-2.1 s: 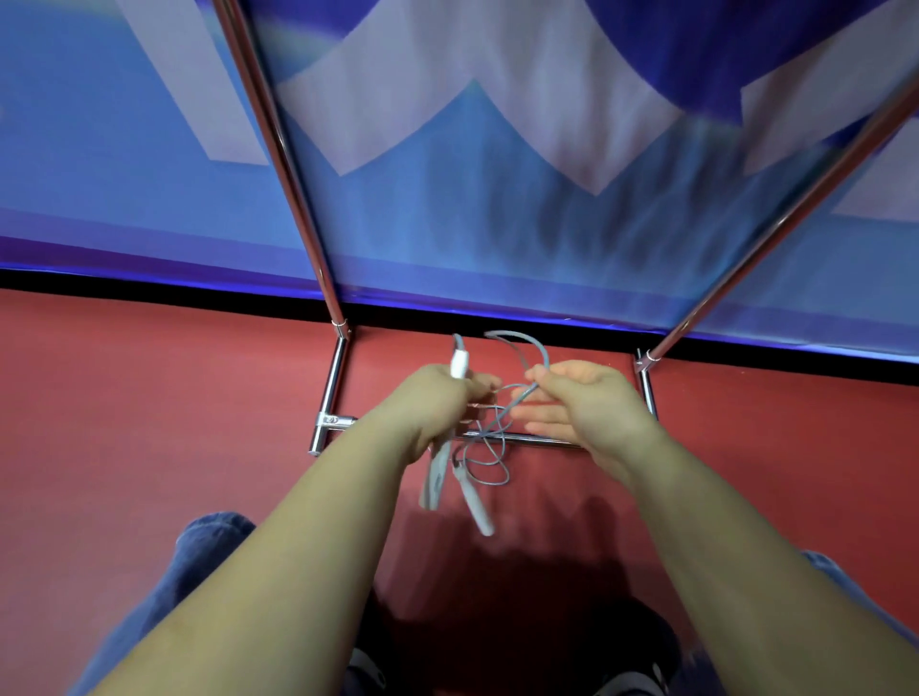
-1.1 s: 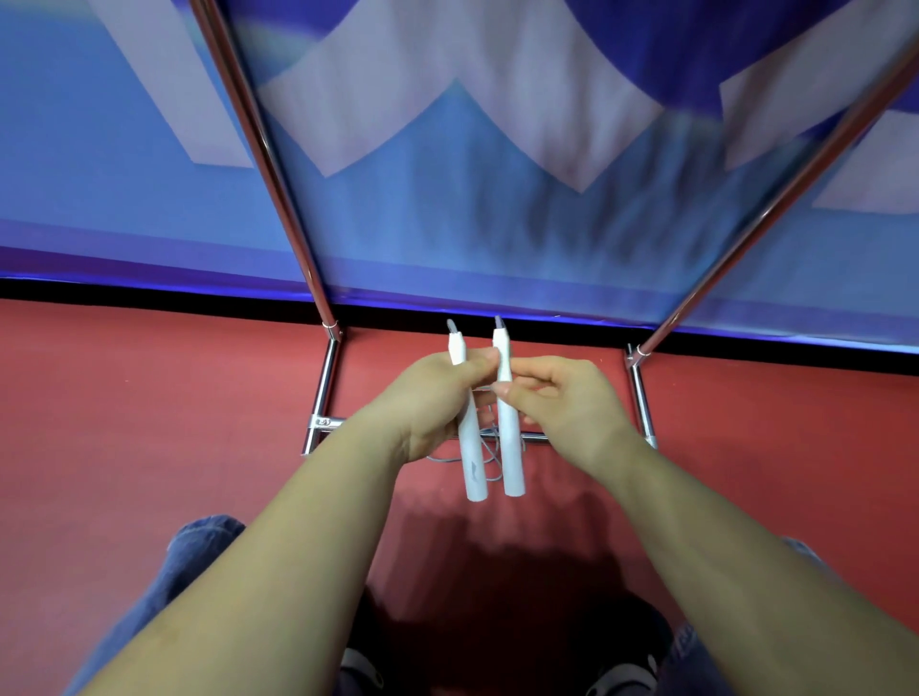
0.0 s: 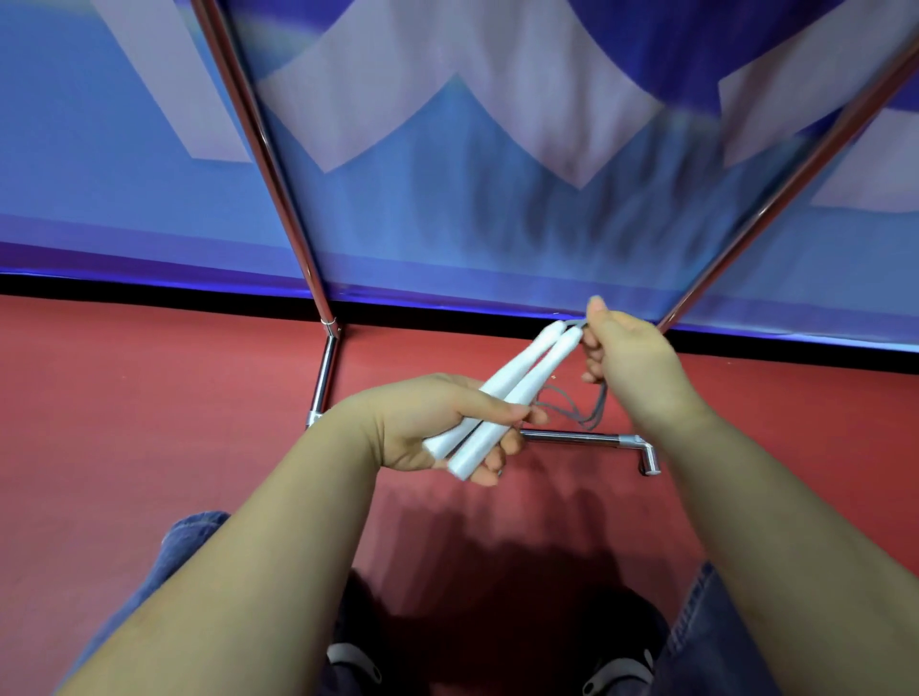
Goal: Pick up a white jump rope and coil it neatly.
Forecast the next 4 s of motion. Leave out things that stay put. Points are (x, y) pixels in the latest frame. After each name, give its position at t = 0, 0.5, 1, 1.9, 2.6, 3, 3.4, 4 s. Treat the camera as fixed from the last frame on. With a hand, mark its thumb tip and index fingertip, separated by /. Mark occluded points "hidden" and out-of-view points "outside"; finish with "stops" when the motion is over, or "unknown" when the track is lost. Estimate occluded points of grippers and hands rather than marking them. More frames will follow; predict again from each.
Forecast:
white jump rope with gray cord: (505, 395) (506, 360) (446, 317) (524, 367) (558, 341) (544, 321) (492, 375) (531, 457)
left hand: (531, 421)/(542, 427) (523, 383)/(528, 392) (464, 309)/(477, 321) (525, 417)/(546, 421) (520, 341)/(501, 347) (476, 312)/(500, 307) (444, 329)/(448, 353) (498, 394)/(508, 412)
right hand: (586, 296)/(580, 336) (580, 301)/(566, 341) (476, 372)/(482, 430) (609, 253)/(501, 329) (590, 289)/(567, 315) (507, 311)/(501, 385) (448, 411)/(462, 428) (500, 418)/(511, 427)

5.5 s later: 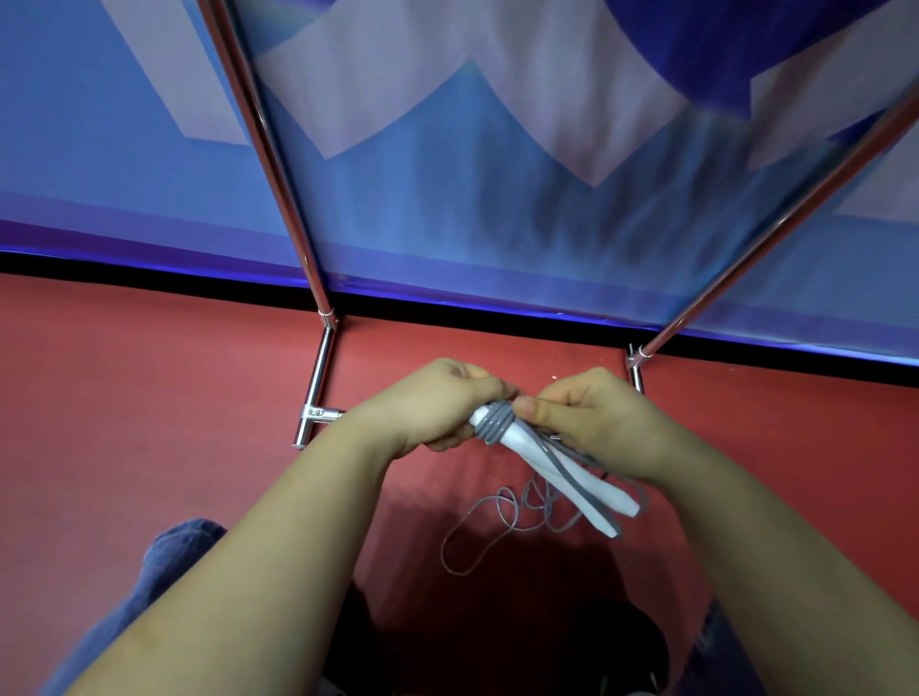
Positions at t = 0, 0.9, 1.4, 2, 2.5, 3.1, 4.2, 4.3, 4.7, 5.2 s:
white jump rope with gray cord: (540, 456) (493, 363) (511, 432) (540, 388) (489, 349) (500, 408) (482, 342) (468, 339) (509, 398) (517, 371)
left hand: (504, 390)/(504, 413) (442, 316)/(447, 352) (488, 370)/(480, 393) (495, 328)/(500, 356) (436, 306)/(441, 335) (477, 344)/(464, 367) (429, 293)/(441, 321) (416, 288)/(426, 318) (479, 330)/(473, 355) (472, 298)/(477, 331)
right hand: (508, 408)/(543, 445) (463, 399)/(469, 435) (495, 408)/(514, 406) (524, 342)/(517, 407) (471, 380)/(455, 423) (500, 398)/(507, 381) (476, 374)/(452, 411) (469, 380)/(465, 415) (512, 374)/(540, 397) (532, 339)/(529, 393)

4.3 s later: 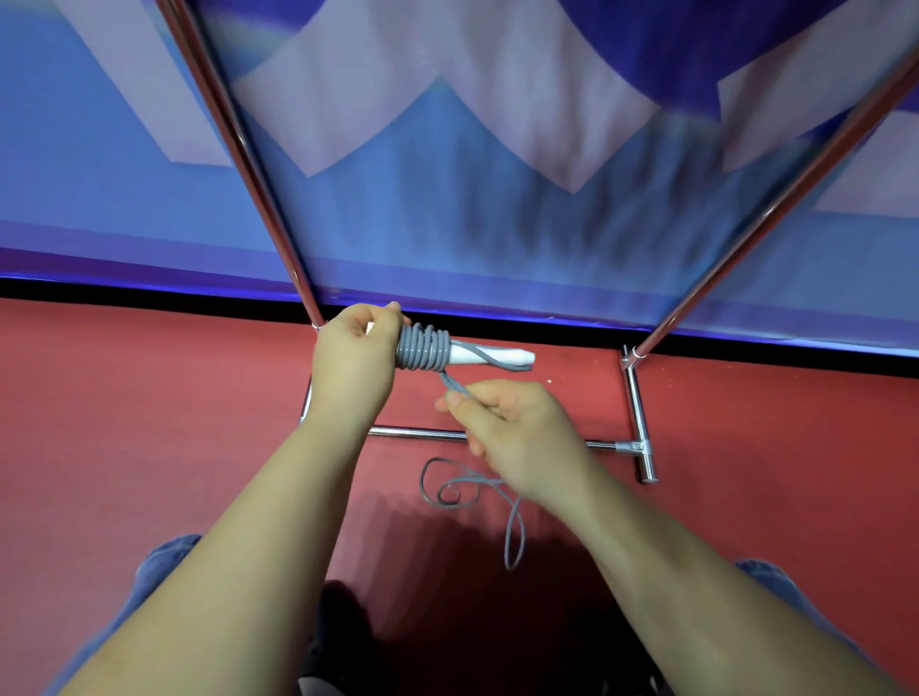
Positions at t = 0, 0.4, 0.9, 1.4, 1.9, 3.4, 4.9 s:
white jump rope with gray cord: (445, 350) (487, 407) (491, 382) (448, 347) (484, 395) (473, 378) (474, 436)
left hand: (393, 302)/(405, 331) (456, 341)/(449, 366) (446, 310)/(450, 343) (393, 300)/(405, 328) (449, 333)/(446, 362) (432, 317)/(436, 347) (331, 400)/(371, 405)
right hand: (446, 391)/(444, 426) (488, 384)/(518, 405) (503, 349)/(501, 404) (446, 388)/(432, 431) (497, 385)/(516, 407) (496, 386)/(519, 376) (536, 386)/(541, 471)

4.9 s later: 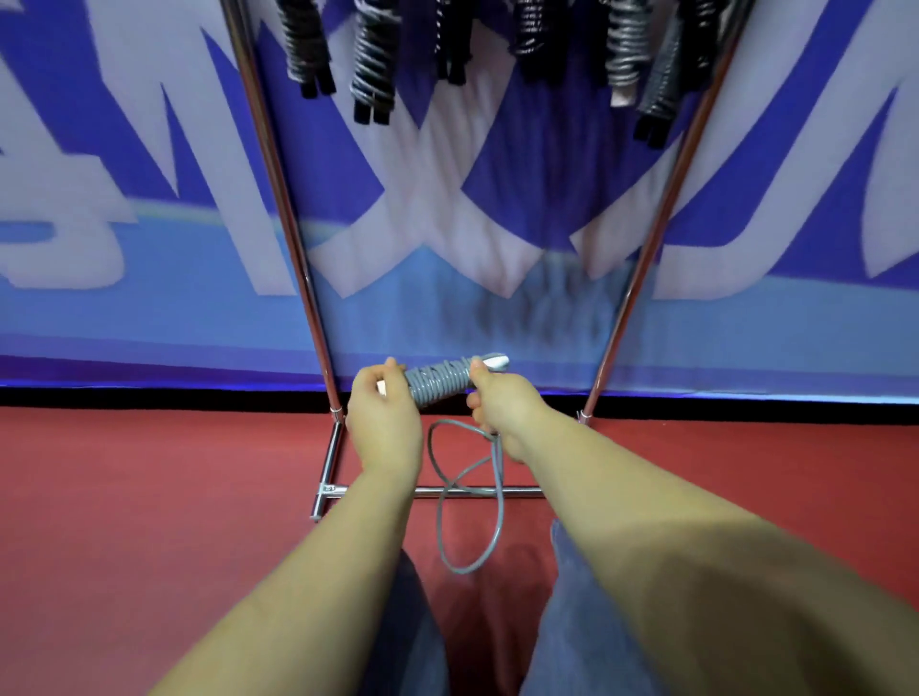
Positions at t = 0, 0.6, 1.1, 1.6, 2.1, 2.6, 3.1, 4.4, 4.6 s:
white jump rope with gray cord: (442, 379) (457, 347) (388, 448) (358, 464) outside outside (261, 480) (336, 563) (342, 607)
left hand: (383, 360)/(397, 370) (403, 340)/(424, 394) (500, 542)/(486, 506) (411, 515)/(376, 487) outside unknown
right hand: (469, 360)/(471, 389) (509, 287)/(531, 309) (461, 288)/(514, 433) (487, 570)/(553, 632) outside (584, 617)/outside outside (380, 677)/outside outside

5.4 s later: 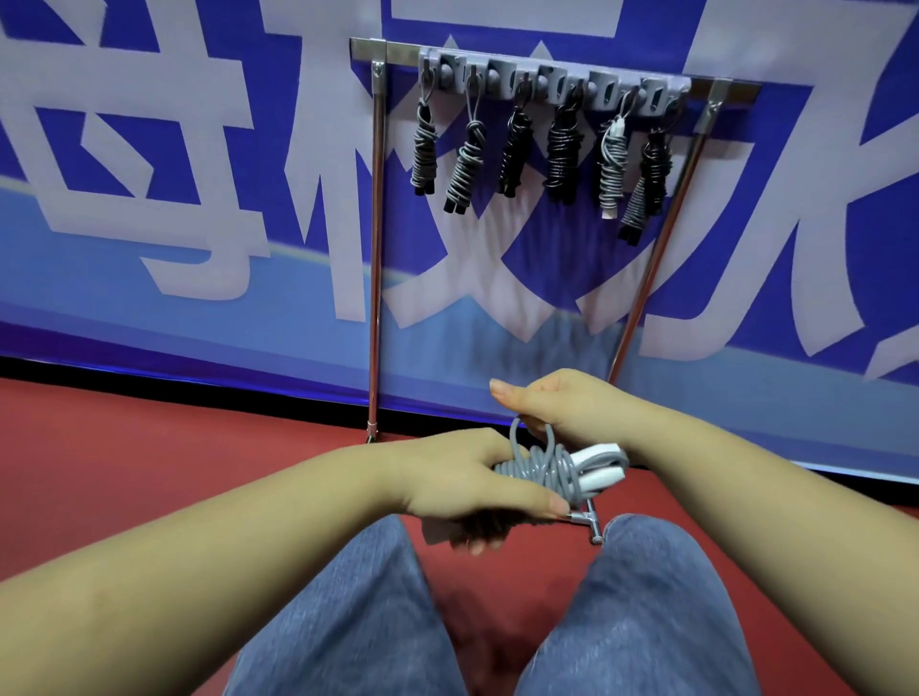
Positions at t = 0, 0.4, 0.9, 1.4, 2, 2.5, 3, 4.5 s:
white jump rope with gray cord: (531, 481) (492, 481) (512, 455) (481, 446) (485, 413) (493, 402) (490, 409) (478, 411)
left hand: (562, 507)/(530, 516) (518, 500)/(482, 499) (534, 526)/(516, 494) (509, 456)/(520, 427) (507, 406)/(503, 396) (507, 407)/(498, 392) (505, 386)/(515, 394) (492, 384)/(494, 392)
right hand: (477, 390)/(551, 411) (491, 402)/(552, 407) (503, 388)/(546, 429) (535, 408)/(535, 426) (491, 389)/(509, 396) (500, 387)/(506, 396) (495, 387)/(505, 389) (504, 382)/(495, 383)

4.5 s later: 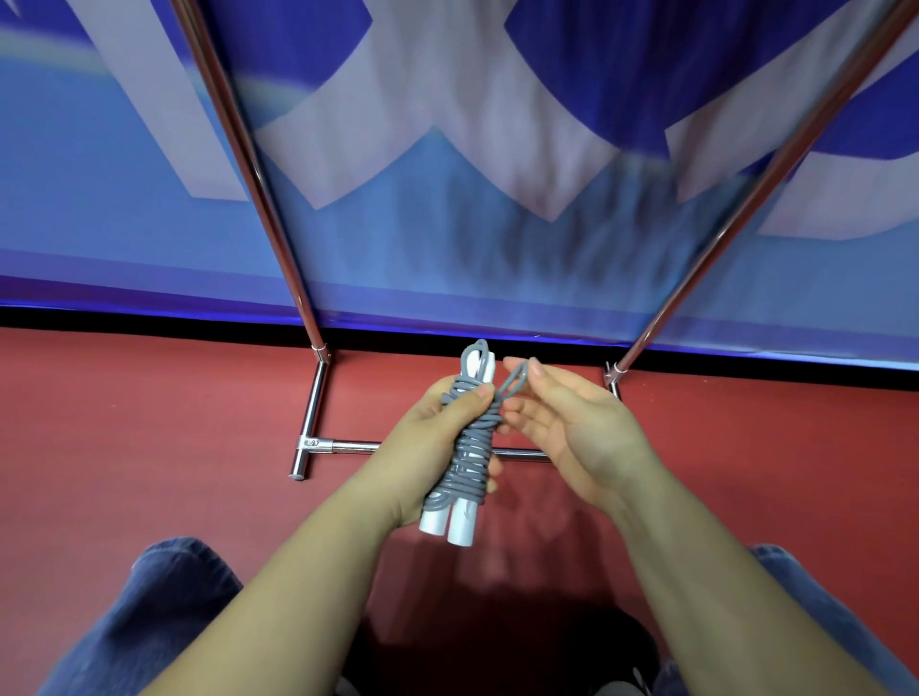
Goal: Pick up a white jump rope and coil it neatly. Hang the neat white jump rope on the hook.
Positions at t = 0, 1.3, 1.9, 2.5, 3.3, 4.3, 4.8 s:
white jump rope with gray cord: (465, 445) (470, 460) (475, 463) (436, 507) hidden hidden hidden
left hand: (496, 393)/(500, 390) (494, 387)/(500, 398) (495, 358)/(516, 387) (357, 190)/(496, 298) unknown
right hand: (521, 366)/(501, 365) (497, 388)/(513, 374) (497, 367)/(493, 339) (237, 204)/(400, 150) unknown

